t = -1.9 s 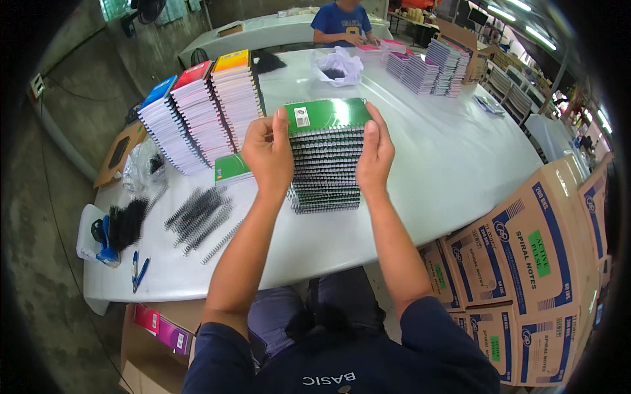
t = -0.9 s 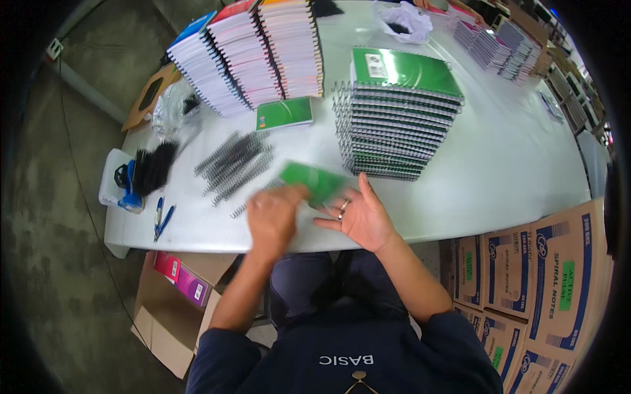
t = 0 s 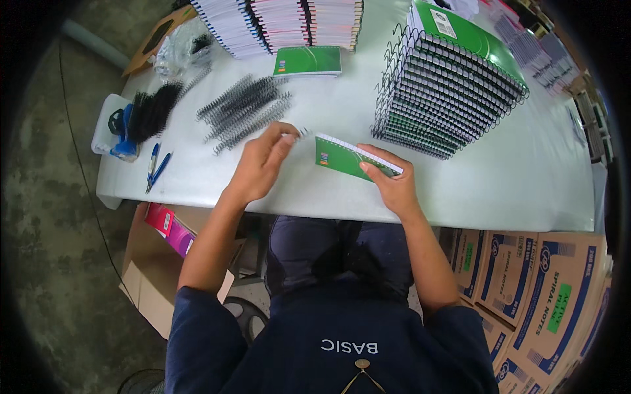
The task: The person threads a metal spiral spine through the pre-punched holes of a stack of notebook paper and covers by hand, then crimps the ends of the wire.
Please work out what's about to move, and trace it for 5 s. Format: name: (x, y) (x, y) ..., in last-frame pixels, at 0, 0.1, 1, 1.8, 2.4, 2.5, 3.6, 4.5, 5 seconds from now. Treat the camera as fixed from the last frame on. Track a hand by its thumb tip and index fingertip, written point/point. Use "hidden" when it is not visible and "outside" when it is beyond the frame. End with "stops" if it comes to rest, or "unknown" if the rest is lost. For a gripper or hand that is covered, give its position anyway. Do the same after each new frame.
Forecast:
green-covered notebook: (355, 160) (354, 159) (359, 170) (332, 213) (326, 201) (320, 204) (319, 178) (328, 197) hidden
black wire spiral coil: (293, 135) (298, 146) (298, 146) (271, 186) (283, 174) (282, 183) (303, 169) (309, 193) hidden
left hand: (294, 141)/(291, 139) (300, 145)/(297, 148) (317, 162)/(316, 133) (315, 248)/(291, 195) (326, 263)/(312, 205) (324, 257)/(304, 197) (341, 195)/(349, 182) (354, 201)/(346, 196) unknown
right hand: (363, 164)/(358, 149) (362, 165)/(358, 149) (356, 177)/(350, 160) (331, 216)/(316, 198) (322, 208)/(313, 185) (321, 211)/(309, 191) (323, 190)/(317, 182) (334, 200)/(325, 187) (544, 80)/(557, 74)

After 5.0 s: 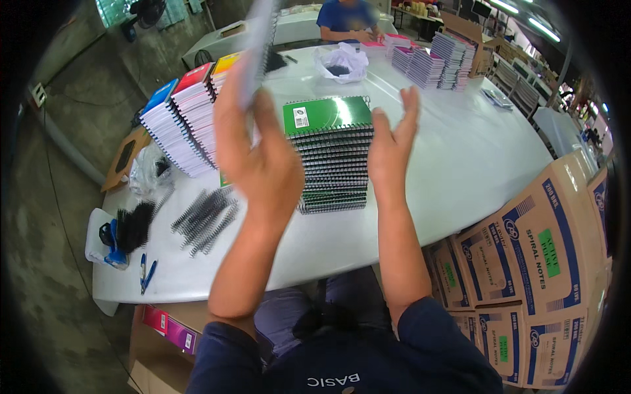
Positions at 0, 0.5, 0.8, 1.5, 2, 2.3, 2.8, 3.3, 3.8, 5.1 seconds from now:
green-covered notebook: (256, 49) (328, 114) stops
green-covered notebook: (226, 178) (226, 178) (226, 178) (267, 241) (272, 233) (273, 230) (274, 228) (275, 230) (276, 231) (289, 234)
black wire spiral coil: (268, 49) (329, 97) (327, 95) (327, 95) (327, 95) (327, 95) (327, 95) (327, 95) (327, 95) hidden
black wire spiral coil: hidden hidden hidden hidden (217, 229) (209, 216) (243, 230) (240, 229) (240, 230) (249, 229)
left hand: (271, 94)/(264, 70) (296, 112)/(287, 129) (237, 138)/(236, 130) (270, 261)/(263, 240) (226, 228)/(218, 219) (210, 212)/(204, 215) (245, 228)/(244, 236) (250, 233)/(250, 226) (249, 237)/(247, 224) (256, 236)/(251, 227)
right hand: (383, 109)/(404, 89) (370, 113)/(372, 105) (391, 144)/(405, 126) (289, 229)/(279, 218) (294, 237)/(283, 226) (295, 234)/(286, 223) (295, 232)/(287, 221) (294, 235)/(283, 225) (294, 235)/(285, 225) (289, 240)/(279, 229)

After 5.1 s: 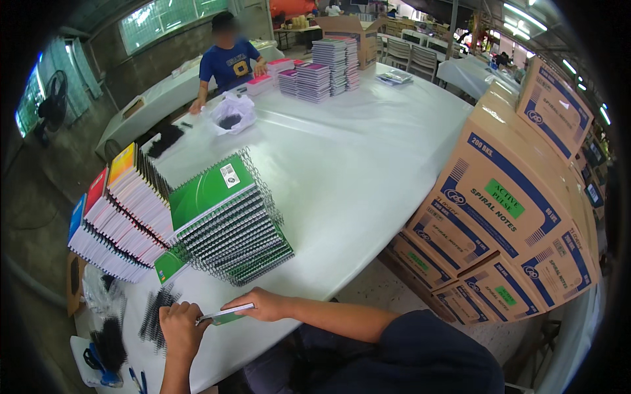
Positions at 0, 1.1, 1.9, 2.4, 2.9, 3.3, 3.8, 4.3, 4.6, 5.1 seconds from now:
green-covered notebook: (232, 314) (232, 315) (227, 317) (235, 330) (244, 351) (240, 347) (230, 348) (220, 345) (223, 344) (205, 298)
black wire spiral coil: (199, 319) (199, 320) (197, 325) (191, 331) (200, 356) (213, 348) (209, 354) (207, 348) (209, 349) (188, 304)
left hand: (208, 323)/(199, 317) (212, 323)/(201, 320) (207, 328)/(197, 320) (277, 371)/(241, 342) (267, 360)/(214, 336) (290, 379)/(254, 353) (256, 340)/(223, 318) (232, 338)/(220, 330) (234, 341)/(227, 333) (187, 319)/(172, 304)
right hand: (238, 314)/(224, 308) (238, 315)/(224, 308) (238, 317)/(224, 310) (246, 328)/(230, 322) (253, 344)/(231, 343) (249, 349)/(230, 341) (248, 358)/(231, 345) (237, 340)/(232, 337) (236, 340)/(231, 336) (234, 289)/(221, 276)

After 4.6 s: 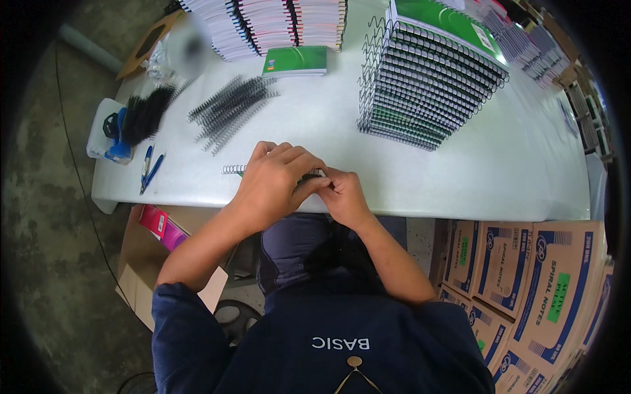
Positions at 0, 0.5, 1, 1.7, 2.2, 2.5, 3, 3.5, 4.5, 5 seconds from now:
green-covered notebook: (296, 176) (382, 110) (455, 24) stops
green-covered notebook: (296, 60) (296, 60) (296, 60) (296, 60) (296, 57) (326, 157) (322, 157) (329, 147) (325, 160) (308, 188)
black wire spiral coil: (274, 171) (354, 97) (453, 38) (448, 38) (453, 40) stops
black wire spiral coil: hidden hidden hidden hidden hidden hidden (236, 127) (272, 138) (263, 132) (257, 149)
left hand: (318, 182)/(318, 168) (324, 116)/(329, 79) (404, 4)/(387, 10) outside/(382, 9) (292, 68)/(293, 57) (320, 182)/(327, 160) (254, 128)/(253, 114) (273, 136)/(274, 148) (292, 156)/(295, 115) (311, 245)/(298, 187)
right hand: (309, 182)/(306, 174) (417, 133)/(417, 106) (513, 59)/(499, 36) (496, 59)/(504, 51) (416, 142)/(422, 114) (351, 145)/(335, 134) (334, 166)/(325, 150) (339, 153)/(333, 138) (335, 166)/(326, 151) (323, 194)/(310, 176)

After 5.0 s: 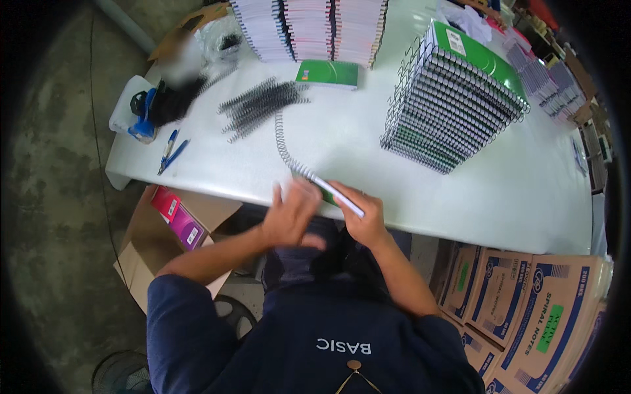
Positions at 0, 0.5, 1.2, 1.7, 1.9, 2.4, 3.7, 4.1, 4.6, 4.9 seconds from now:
green-covered notebook: (328, 192) (317, 217) (307, 178) (308, 174) (307, 172) (307, 181) (481, 57) stops
green-covered notebook: (327, 73) (327, 73) (327, 73) (327, 73) (327, 73) (327, 73) (327, 73) (332, 62) (333, 163) (337, 160)
black wire spiral coil: (283, 150) (280, 193) (290, 166) (300, 165) (300, 164) (298, 175) (485, 43) (482, 35) stops
left hand: (320, 248)/(317, 191) (313, 201)/(276, 152) (329, 249)/(323, 195) (335, 195)/(346, 177) (334, 194)/(344, 179) (334, 196)/(336, 180) (406, 18)/(394, 9) (313, 77)/(316, 65) (299, 171)/(301, 144) (275, 118)/(270, 106)
right hand: (340, 200)/(331, 181) (326, 216)/(313, 195) (312, 198)/(306, 171) (324, 190)/(323, 184) (321, 189)/(320, 183) (326, 191)/(322, 181) (529, 98)/(526, 88) (391, 142)/(394, 119) (347, 167)/(337, 152) (347, 166)/(338, 151)

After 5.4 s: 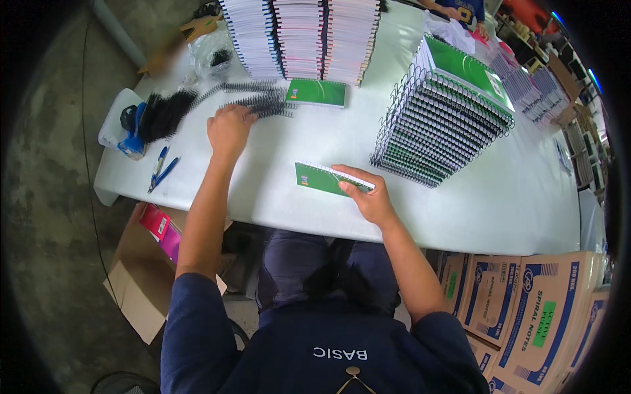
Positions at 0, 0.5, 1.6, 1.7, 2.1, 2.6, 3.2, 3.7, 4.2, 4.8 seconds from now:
green-covered notebook: (332, 180) (335, 173) (322, 184) (310, 185) (282, 217) (290, 222) (284, 215) (296, 191) (301, 196) (299, 202)
black wire spiral coil: (242, 113) (287, 152) (271, 159) (251, 158) (238, 197) (253, 184) (270, 203) (295, 183) (285, 188) (288, 200)
left hand: (252, 117)/(245, 111) (288, 155)/(280, 166) (286, 174)/(290, 161) (293, 173)/(290, 139) (272, 212)/(232, 167) (288, 240)/(242, 188) (297, 244)/(259, 199) (329, 255)/(322, 205) (318, 202)/(325, 190) (327, 209)/(324, 192)
right hand: (342, 184)/(333, 169) (343, 179)/(337, 163) (333, 193)/(325, 175) (329, 198)/(321, 179) (305, 231)/(291, 208) (308, 235)/(296, 212) (302, 231)/(290, 208) (310, 213)/(305, 193) (309, 205)/(307, 195) (312, 213)/(310, 207)

